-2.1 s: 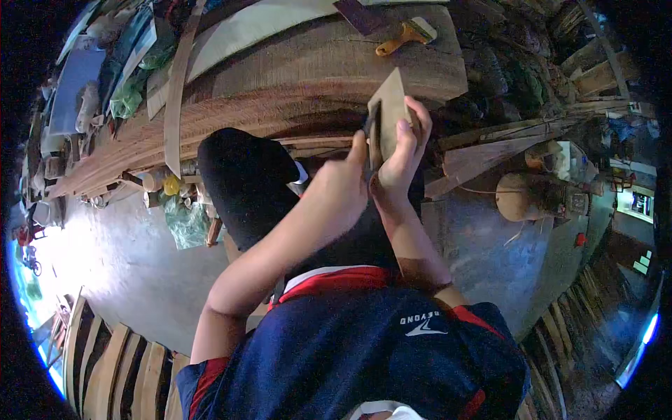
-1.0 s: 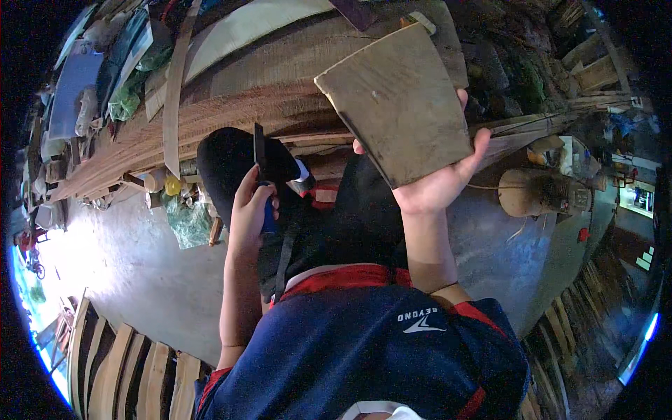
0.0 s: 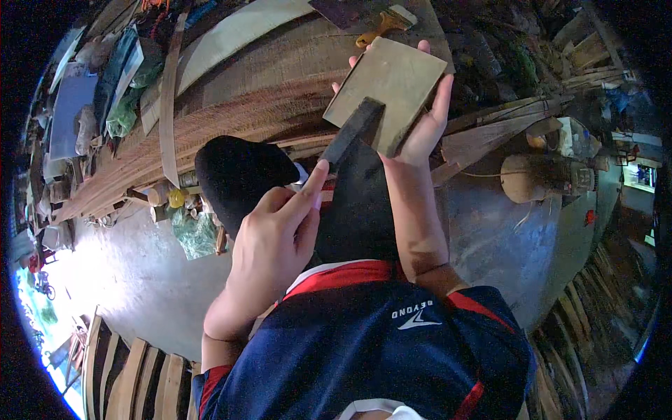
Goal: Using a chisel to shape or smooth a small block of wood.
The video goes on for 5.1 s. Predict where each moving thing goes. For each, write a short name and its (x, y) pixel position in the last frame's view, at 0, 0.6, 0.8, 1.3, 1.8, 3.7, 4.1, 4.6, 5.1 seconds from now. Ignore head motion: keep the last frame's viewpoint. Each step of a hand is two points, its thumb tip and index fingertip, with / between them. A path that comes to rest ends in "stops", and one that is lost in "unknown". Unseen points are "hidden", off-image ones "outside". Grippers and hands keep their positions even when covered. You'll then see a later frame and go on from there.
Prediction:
small rectangular wood block: (386, 92) (384, 105) (395, 100) (380, 104) (391, 104) (436, 104) (440, 107) (404, 118) (394, 118)
blue-handled chisel: (330, 160) (344, 153) (346, 162) (349, 140) (358, 142) (363, 152) (368, 143) (346, 131) (343, 138)
left hand: (313, 208)/(322, 164) (322, 210)/(341, 164) (324, 208)/(344, 163) (327, 196)/(348, 148) (336, 202)/(355, 147) (337, 204)/(361, 153) (337, 200)/(362, 149) (325, 190)/(346, 137) (325, 187)/(342, 135)
right hand: (455, 81)/(420, 43) (451, 87)/(417, 52) (455, 87)/(423, 51) (450, 84)/(415, 47) (460, 88)/(427, 51) (515, 110)/(481, 53) (518, 115)/(484, 56) (480, 104)/(440, 53) (464, 100)/(423, 55)

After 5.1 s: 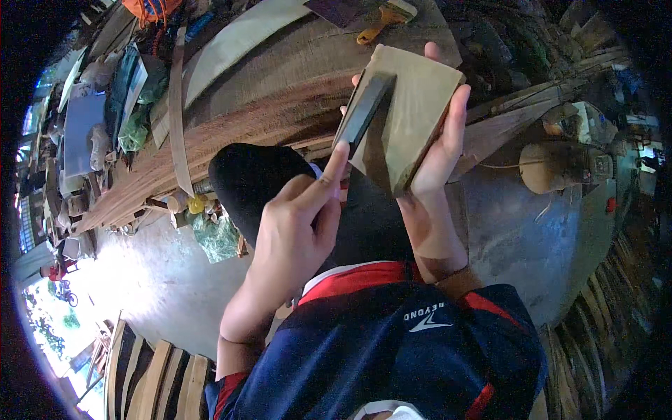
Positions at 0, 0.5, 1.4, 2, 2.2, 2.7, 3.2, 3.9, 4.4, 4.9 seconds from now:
small rectangular wood block: (399, 115) (383, 114) (381, 115) (382, 103) (395, 95) (405, 89) (414, 84) (399, 91) (406, 97) (408, 108)
blue-handled chisel: (346, 141) (329, 139) (311, 156) (310, 171) (316, 162) (322, 163) (331, 153) (324, 148) (335, 142) (333, 156)
left hand: (332, 192)/(344, 139) (319, 196)/(325, 145) (297, 208)/(306, 158) (298, 220)/(306, 173) (302, 219)/(311, 170) (309, 213)/(319, 163) (318, 209)/(326, 158) (311, 202)/(319, 149) (323, 202)/(331, 149) (317, 210)/(327, 157)
right hand: (470, 92)/(424, 47) (452, 81)/(406, 42) (437, 74)/(386, 47) (433, 64)/(382, 42) (453, 60)/(403, 32) (471, 63)/(416, 27) (482, 57)/(426, 22) (464, 59)/(409, 25) (476, 67)/(427, 29) (473, 80)/(424, 40)

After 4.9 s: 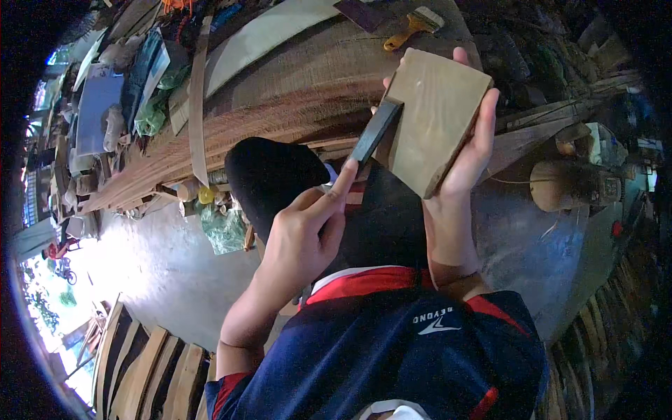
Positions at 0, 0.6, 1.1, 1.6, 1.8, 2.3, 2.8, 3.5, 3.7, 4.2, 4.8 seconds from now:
small rectangular wood block: (433, 119) (419, 116) (403, 120) (398, 95) (424, 88) (431, 85) (397, 107) (361, 143) (343, 145) (349, 213) (342, 93)
blue-handled chisel: (356, 159) (354, 147) (344, 132) (336, 173) (351, 164) (306, 190) (283, 191) (292, 173) (282, 168) (299, 167) (297, 135)
left hand: (335, 209)/(351, 158) (334, 199)/(347, 148) (329, 196)/(338, 141) (319, 220)/(335, 173) (329, 220)/(346, 173) (304, 213)/(300, 185) (294, 217)/(281, 191) (323, 181)/(309, 183) (321, 173)/(301, 170) (321, 191)/(302, 186) (304, 154)/(295, 143)
right hand: (496, 98)/(452, 54) (478, 91)/(435, 52) (470, 84)/(426, 48) (458, 65)/(408, 36) (489, 65)/(436, 28) (519, 87)/(461, 14) (457, 83)/(406, 52) (377, 117)/(374, 115) (390, 128)/(369, 119) (366, 209)/(360, 193) (359, 102)/(363, 93)

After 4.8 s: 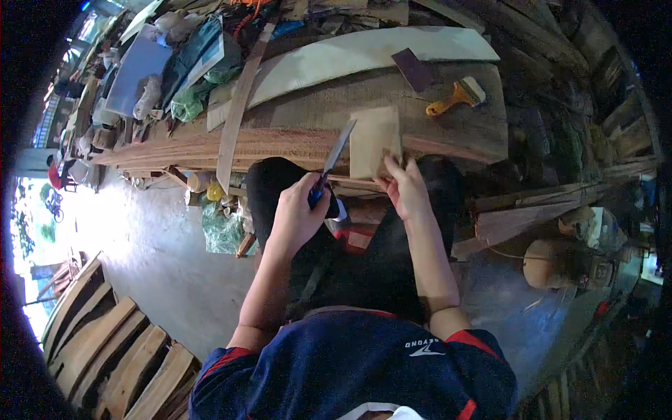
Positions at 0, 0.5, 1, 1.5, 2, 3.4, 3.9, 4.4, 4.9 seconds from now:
small rectangular wood block: (375, 143) (381, 134) (383, 134) (376, 128) stops
blue-handled chisel: (324, 173) (343, 163) (353, 161) (349, 152) (357, 136) (351, 148) (347, 149) (348, 137) (352, 123)
left hand: (326, 193)/(320, 180) (345, 191)/(338, 161) (349, 185)/(343, 161) (346, 176)/(336, 160) (352, 162)/(343, 144) (349, 171)/(339, 160) (346, 169)/(335, 157) (348, 161)/(338, 153) (352, 146)/(343, 141)
right hand: (389, 157)/(394, 147) (383, 145)/(381, 153) (384, 141)/(385, 144) (381, 132)/(379, 145) stops

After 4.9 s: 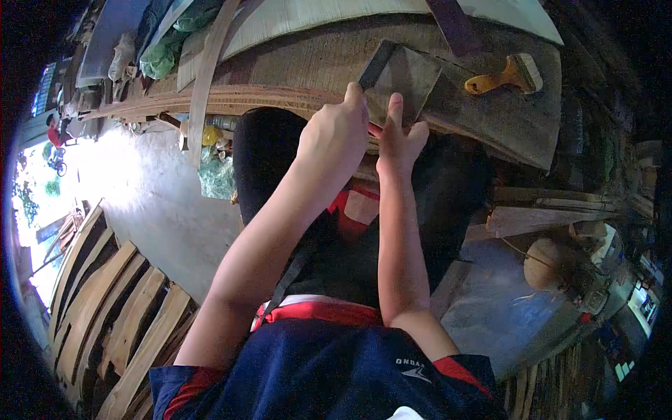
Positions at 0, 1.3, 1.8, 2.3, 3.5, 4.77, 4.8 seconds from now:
blue-handled chisel: (363, 84) (363, 103) (367, 103) (364, 101) (333, 114) (351, 108) (355, 100)
left hand: (360, 115)/(348, 105) (363, 128)/(349, 124) (370, 131)/(358, 128) (363, 125)/(351, 120) (337, 131)/(328, 128) (343, 132)/(332, 124) (347, 124)/(337, 116)
right hand: (396, 96)/(397, 105) (402, 94)/(396, 102) (403, 94)/(402, 107) (404, 91)/(399, 107) (390, 90)/(382, 107) (398, 95)/(397, 96) (395, 93)/(395, 95)

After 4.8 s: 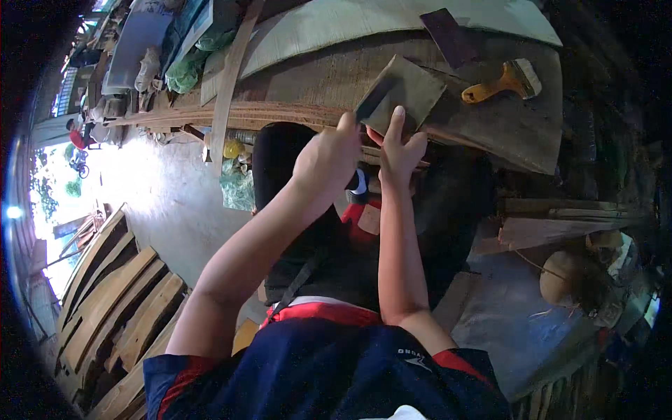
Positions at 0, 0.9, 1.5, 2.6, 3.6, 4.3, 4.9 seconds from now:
small rectangular wood block: (401, 98) (402, 95) (405, 98) (403, 99) (393, 101) (422, 93) (430, 90)
blue-handled chisel: (360, 114) (361, 114) (365, 128) (362, 131) (353, 135) (384, 141) (398, 117)
left hand: (353, 137)/(344, 130) (362, 135)/(351, 133) (364, 145)/(352, 143) (360, 147)/(349, 145) (351, 153)/(343, 146) (387, 166)/(372, 149) (402, 149)/(393, 119)
right hand: (398, 107)/(399, 108) (395, 110)/(400, 114) (403, 105)/(402, 111) (402, 106)/(397, 114) (396, 113)/(398, 116) (424, 106)/(433, 111) (434, 106)/(425, 105)

